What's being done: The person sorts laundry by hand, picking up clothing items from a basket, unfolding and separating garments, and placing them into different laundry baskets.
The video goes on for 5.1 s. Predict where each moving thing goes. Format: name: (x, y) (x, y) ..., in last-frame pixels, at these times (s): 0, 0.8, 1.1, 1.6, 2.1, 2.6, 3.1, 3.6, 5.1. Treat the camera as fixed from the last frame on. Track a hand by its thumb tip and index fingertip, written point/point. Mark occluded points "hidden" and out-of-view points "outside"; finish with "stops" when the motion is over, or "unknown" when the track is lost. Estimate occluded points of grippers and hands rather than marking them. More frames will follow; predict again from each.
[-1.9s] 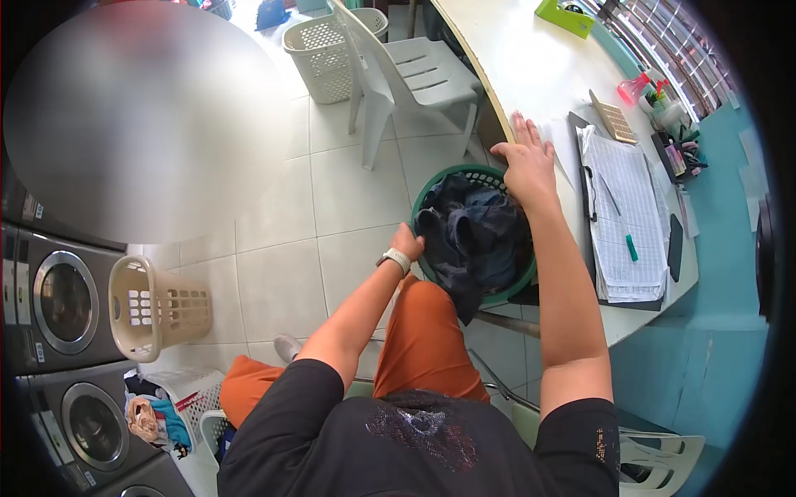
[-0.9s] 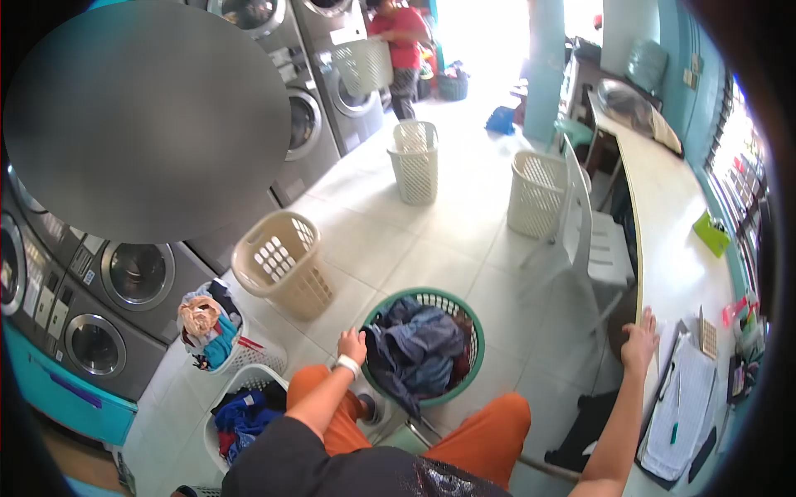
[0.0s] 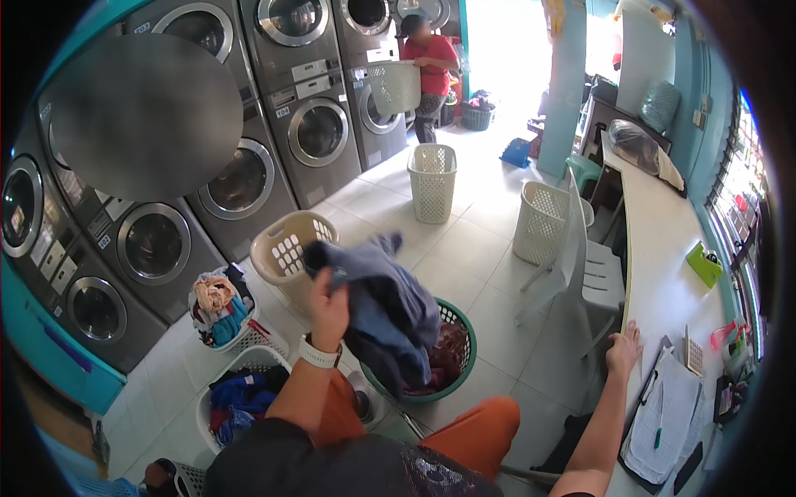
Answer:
bunch of blue-grey denim clothes: (379, 308) (310, 308) (315, 325) (389, 308) (408, 346) stops
left hand: (343, 283)/(345, 265) (238, 267)/(251, 254) (249, 277)/(279, 257) (344, 263)/(357, 245) (402, 413)/(397, 385) (405, 405)/(397, 384) (403, 408)/(396, 381) (328, 388)/(325, 376) (270, 390)/(263, 373)
right hand: (616, 347)/(612, 343) (621, 349)/(615, 337) (622, 349)/(616, 335) (619, 351)/(613, 341) (618, 351)/(613, 344) (616, 349)/(613, 343) (627, 346)/(624, 334) (615, 347)/(614, 337) (612, 385)/(627, 346)

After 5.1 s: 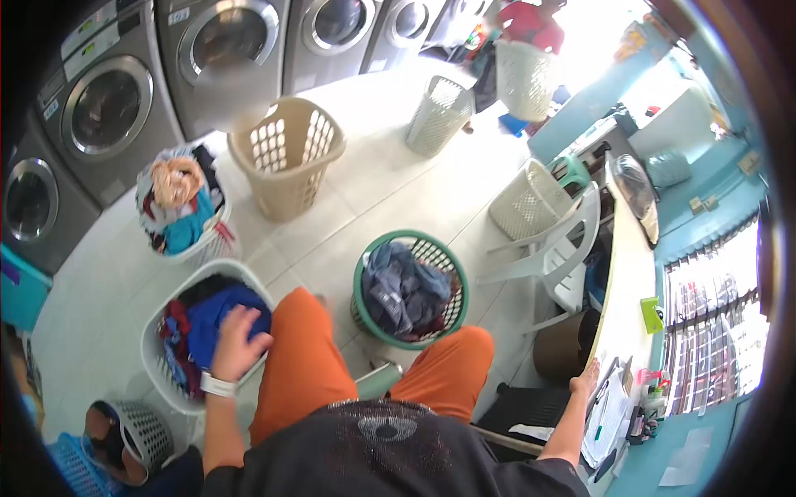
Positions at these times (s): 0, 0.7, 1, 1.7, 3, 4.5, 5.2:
green round laundry basket: (410, 290) (410, 290) (410, 290) (410, 290) (410, 290) (410, 290) (435, 294)
left hand: (267, 340)/(254, 314) (379, 373)/(386, 345) (372, 371)/(374, 351) (373, 363)/(374, 348) (372, 359)/(375, 346) (396, 361)/(396, 327) (397, 359)/(396, 327)
right hand: (580, 381)/(598, 356) (586, 364)/(602, 349) (585, 366)/(602, 349) (582, 366)/(584, 353) (574, 360)/(583, 353) stops

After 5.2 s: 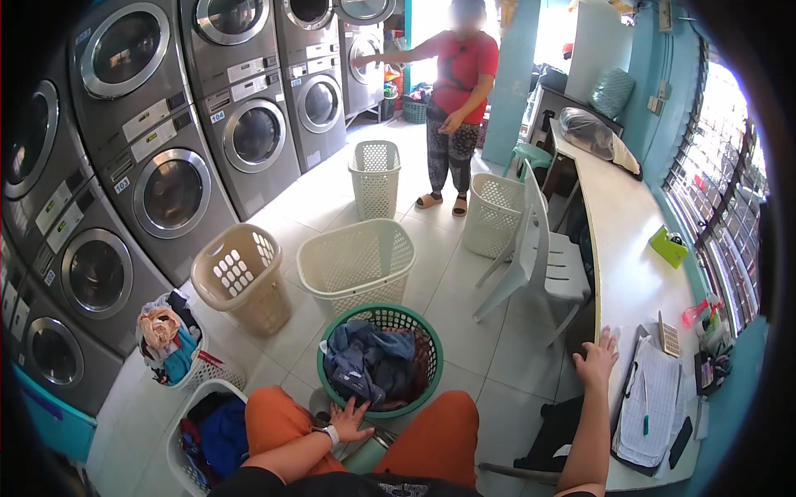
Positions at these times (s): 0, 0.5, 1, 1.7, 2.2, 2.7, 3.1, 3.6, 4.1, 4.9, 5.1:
green round laundry basket: (379, 360) (406, 319) (414, 269) (314, 110) stops
white basket of blue and red clothes: (211, 436) (211, 436) (211, 436) (211, 436) (211, 436) (211, 436) (227, 442) (257, 389) (307, 316) (321, 302) (327, 291)
empty white laundry basket: (356, 266) (356, 266) (356, 266) hidden hidden (417, 326) stops
left hand: (375, 430)/(368, 401) (421, 387)/(406, 361) (379, 308)/(377, 300) unknown
right hand: (576, 360)/(585, 348) (581, 360)/(586, 348) (597, 355)/(591, 344) unknown

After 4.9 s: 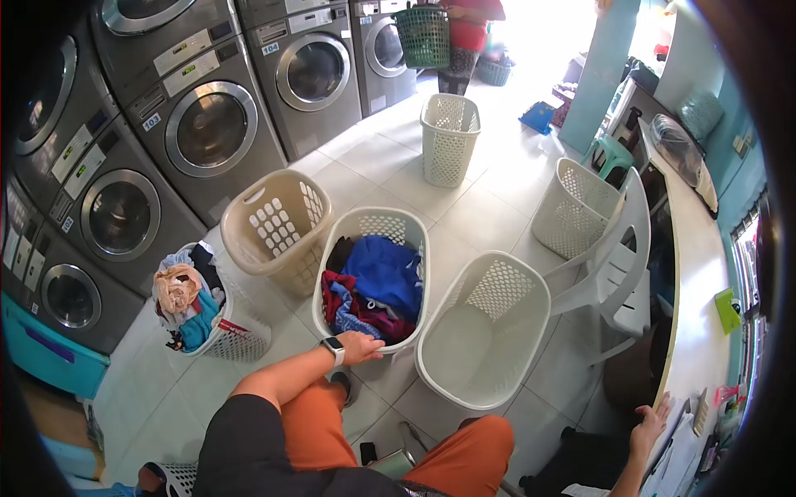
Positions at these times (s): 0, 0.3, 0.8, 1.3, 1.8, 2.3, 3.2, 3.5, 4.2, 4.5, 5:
white basket of blue and red clothes: (372, 281) (381, 269) (383, 261) (382, 261) (381, 261) (381, 260) (381, 259) (381, 260) (392, 255) (443, 206) (481, 186)
left hand: (381, 355)/(381, 345) (391, 337)/(384, 330) (405, 332)/(387, 321) (407, 332)/(383, 317) (406, 332)/(382, 318) (407, 331)/(381, 320) (406, 330)/(381, 319) (402, 328)/(399, 319) (390, 315)/(398, 307) (436, 242)/(441, 229) (382, 258)/(375, 236)
right hand: (646, 423)/(641, 417) (647, 418)/(643, 413) (651, 404)/(653, 399) (641, 411)/(643, 409) (636, 412)/(643, 409) (636, 412)/(644, 409) (638, 413)/(645, 408) (640, 411)/(646, 407) (640, 411)/(647, 404) (635, 399)/(647, 391) (638, 398)/(649, 395)

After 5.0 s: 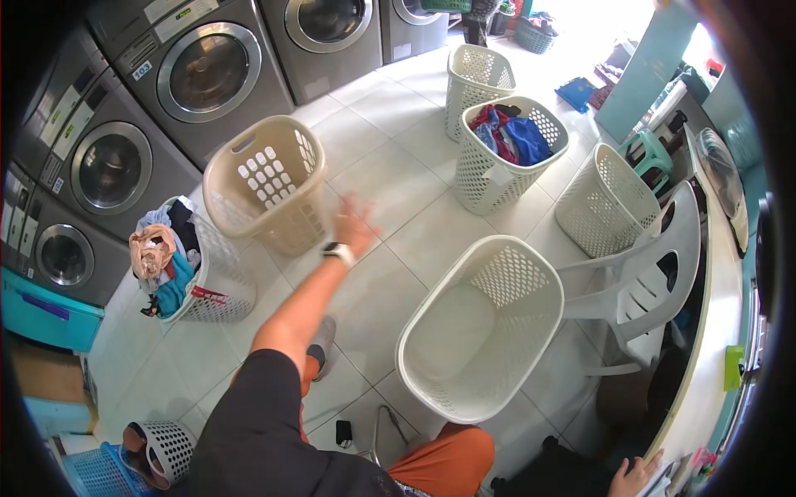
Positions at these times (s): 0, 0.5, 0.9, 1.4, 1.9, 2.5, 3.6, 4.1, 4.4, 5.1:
empty white laundry basket: (479, 328) (479, 328) (479, 328) (481, 329) (408, 332) (378, 339) stops
beige laundry basket: (266, 183) (271, 188) (294, 203) (290, 217) stops
left hand: (377, 231)/(371, 203) (282, 250)/(273, 236) (349, 300)/(342, 273) (444, 422)/(440, 407) (339, 399)/(336, 382) (270, 427)/(248, 370) (276, 405)/(259, 387) (291, 392)/(283, 380) (397, 234)/(414, 195) (319, 329)/(307, 313)
right hand: (628, 458)/(640, 456) (625, 461)/(639, 459) (628, 464)/(636, 465) (628, 464)/(636, 464) (627, 465)/(636, 463) (624, 465)/(636, 462) (584, 468)/(589, 451) (590, 466)/(594, 451) (593, 469)/(596, 452) (589, 470)/(591, 456)

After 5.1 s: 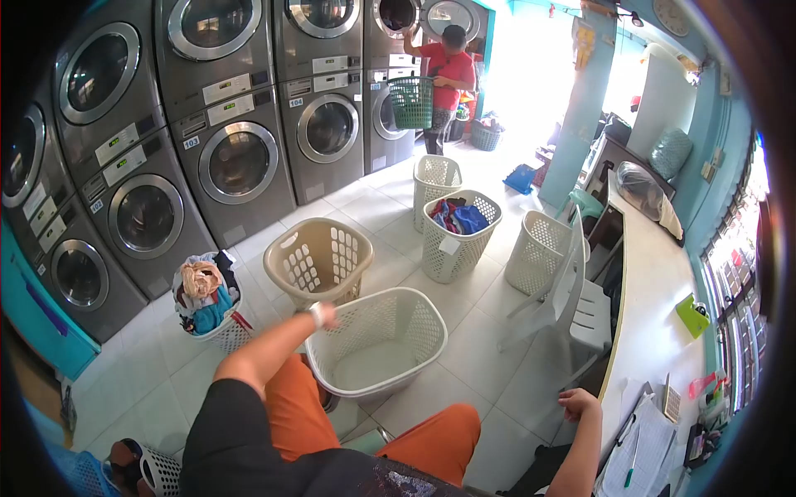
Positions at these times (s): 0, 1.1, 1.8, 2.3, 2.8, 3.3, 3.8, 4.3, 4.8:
left hand: (340, 327)/(330, 320) (322, 426)/(290, 375) (322, 425)/(291, 374) (321, 425)/(289, 375) (319, 425)/(289, 374) (320, 425)/(290, 374) (374, 291)/(380, 260) (348, 331)/(344, 314) (348, 371)/(325, 342)

